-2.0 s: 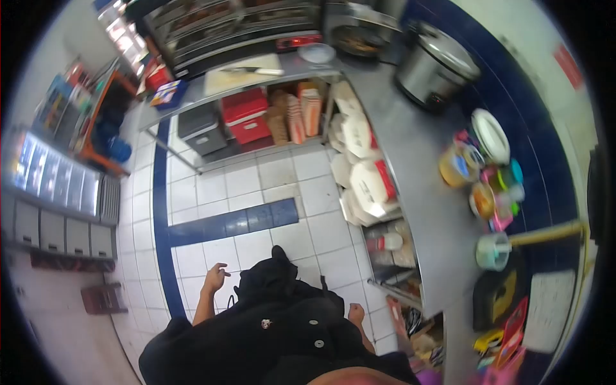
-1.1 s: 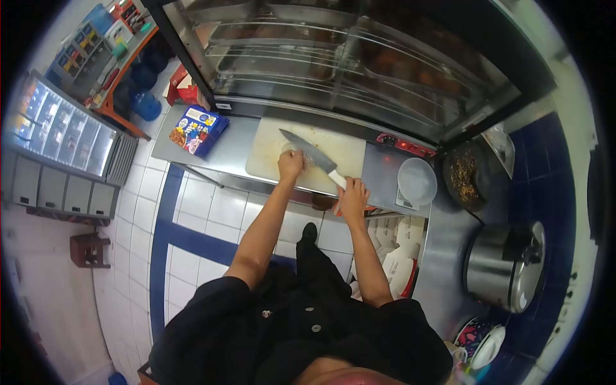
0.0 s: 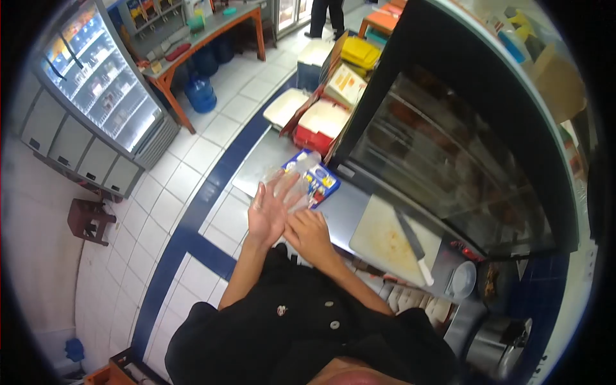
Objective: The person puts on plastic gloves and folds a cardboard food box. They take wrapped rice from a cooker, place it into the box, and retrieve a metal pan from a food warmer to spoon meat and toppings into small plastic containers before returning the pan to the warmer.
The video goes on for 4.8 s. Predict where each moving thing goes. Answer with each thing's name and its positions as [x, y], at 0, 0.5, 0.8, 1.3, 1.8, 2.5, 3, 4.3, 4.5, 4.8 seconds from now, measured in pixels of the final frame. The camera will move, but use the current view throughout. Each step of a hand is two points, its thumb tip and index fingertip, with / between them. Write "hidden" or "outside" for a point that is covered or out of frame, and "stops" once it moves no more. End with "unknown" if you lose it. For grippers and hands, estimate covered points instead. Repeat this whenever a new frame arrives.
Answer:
blue cardboard food box: [312, 178] [312, 178] [312, 178] [312, 178] [303, 176] [307, 173] [305, 176] [310, 159] [313, 172] [325, 238]
left hand: [262, 183]/[286, 174] [240, 177]/[264, 180] [235, 179]/[267, 178] [237, 179]/[253, 179] [267, 185]/[273, 180] [308, 196]/[304, 184] [306, 192]/[298, 177] [306, 184]/[286, 165] [298, 183]/[288, 169] [310, 218]/[321, 206]
right hand: [287, 228]/[291, 224] [263, 226]/[265, 221] [258, 232]/[262, 228] [258, 238]/[263, 233] [296, 198]/[303, 183] [313, 181]/[313, 183] [303, 194]/[306, 188] [329, 178]/[325, 168] [338, 202]/[337, 193] [354, 252]/[351, 247]

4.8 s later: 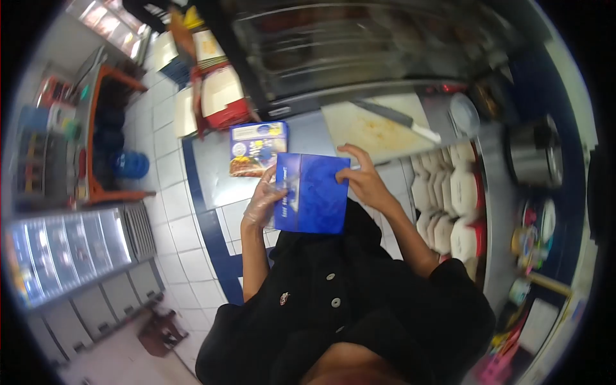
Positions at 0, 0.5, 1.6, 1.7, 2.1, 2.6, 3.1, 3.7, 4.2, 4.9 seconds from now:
blue cardboard food box: [311, 193] [407, 189] [501, 248] [504, 243] [510, 228] [499, 226] [509, 208] [522, 204] stops
steel rice cooker lid: [552, 152] [552, 152] [552, 152] [552, 152] [552, 152] [552, 152] [552, 152] [552, 149] [551, 148] [570, 151]
left hand: [285, 187]/[284, 166] [386, 180]/[382, 154] [503, 236]/[505, 231] [508, 231]/[509, 225] [517, 212]/[521, 210] [499, 237]/[501, 232] [504, 212]/[508, 207] [534, 130]/[532, 132] [535, 115]/[534, 116] [557, 138]/[559, 136]
right hand: [347, 180]/[340, 179] [420, 193]/[417, 184] [510, 249]/[513, 257] [510, 245]/[515, 250] [510, 244]/[507, 244] [497, 234]/[490, 235] [505, 227]/[502, 231] [561, 150]/[563, 138] [559, 140]/[558, 129] [586, 146]/[586, 138]

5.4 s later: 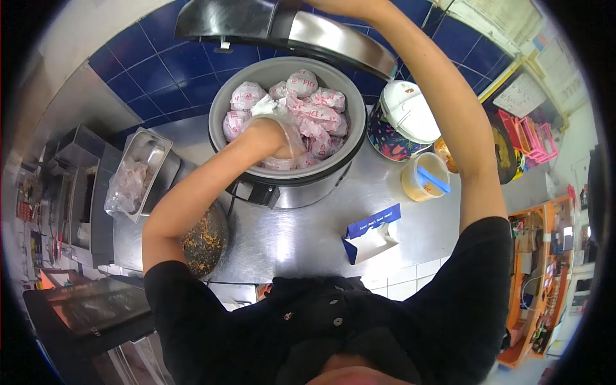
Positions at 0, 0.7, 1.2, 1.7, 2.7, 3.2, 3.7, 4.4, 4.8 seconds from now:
steel rice cooker lid: [294, 29] [288, 86] [288, 111] stops
white wrapped rice ball: [289, 137] [269, 200] [344, 247] [381, 238] [369, 239] stops
left hand: [284, 153]/[290, 137] [269, 217]/[270, 175] [348, 255]/[334, 231] [356, 246]/[342, 239] outside outside outside outside outside
right hand: outside [250, 49]/[209, 48] [375, 217]/[379, 186] [381, 242]/[382, 226] [355, 284]/[353, 276] [284, 353]/[281, 346] [269, 360]/[265, 354] [278, 373]/[275, 368] [274, 376]/[271, 371]

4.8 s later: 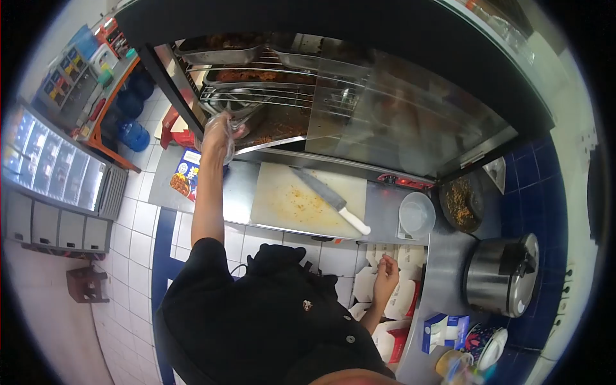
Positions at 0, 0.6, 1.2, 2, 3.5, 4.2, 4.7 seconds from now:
square steel food pan: [238, 114] [234, 139] [352, 241] [414, 382] [422, 384] stops
square steel pan lid: [234, 106] [230, 124] [352, 236] [416, 381] stops
stack of small translucent plastic containers: hidden hidden hidden outside [483, 378] outside outside
left hand: [229, 112]/[234, 116] [200, 132]/[204, 135] [325, 234]/[320, 223] [412, 373]/[408, 371] [373, 357]/[365, 359] [361, 363]/[353, 363] [354, 367]/[346, 365]
right hand: [383, 260]/[384, 257] [378, 253]/[378, 249] [371, 295]/[372, 291] outside [475, 382]/[489, 375] outside [477, 379]/[479, 376]

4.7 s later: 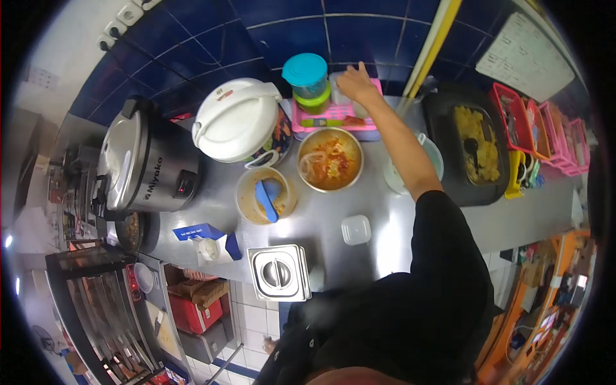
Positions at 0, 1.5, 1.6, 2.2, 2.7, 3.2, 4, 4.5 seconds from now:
square steel food pan: [281, 273] [281, 273] [281, 273] [281, 273] [281, 273] [281, 273] [294, 267] [294, 267]
square steel pan lid: [277, 273] [277, 273] [278, 271] [237, 307] [249, 283] [250, 270] [238, 282] [238, 282]
small clear plastic container: [342, 85] [322, 190] [326, 246] [337, 268] stops
black measuring scoop: hidden hidden hidden [272, 277] [285, 258] [286, 266] [288, 279] [294, 266]
left hand: [264, 332]/[267, 333] [266, 287]/[260, 286] [276, 274]/[268, 272] [235, 301]/[231, 303] [253, 275]/[248, 273] [257, 261]/[250, 257] [271, 276]/[273, 273] [272, 274]/[274, 273]
right hand: [342, 86]/[339, 82] [329, 219]/[325, 213] [331, 267]/[328, 265] [283, 280]/[277, 276] [278, 279]/[277, 275] [289, 270]/[286, 264] [290, 279]/[295, 279] [296, 262]/[298, 266]

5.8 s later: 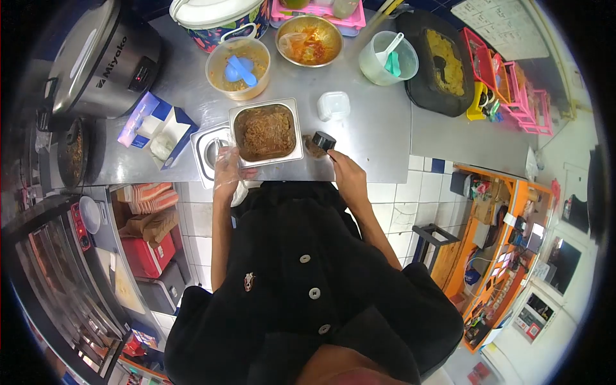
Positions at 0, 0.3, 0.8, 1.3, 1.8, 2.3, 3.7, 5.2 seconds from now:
square steel food pan: [266, 133] [265, 132] [260, 131] [256, 128] stops
black measuring scoop: [324, 142] [323, 144] [307, 129] [315, 137] [317, 149] [320, 147] [244, 141] [253, 134]
right hand: [335, 161]/[331, 152] [333, 157]/[332, 150] [319, 123]/[316, 123] [333, 125]/[329, 126] [336, 151]/[332, 148] [338, 157]/[332, 150] [246, 139]/[254, 137] [263, 117]/[265, 122]

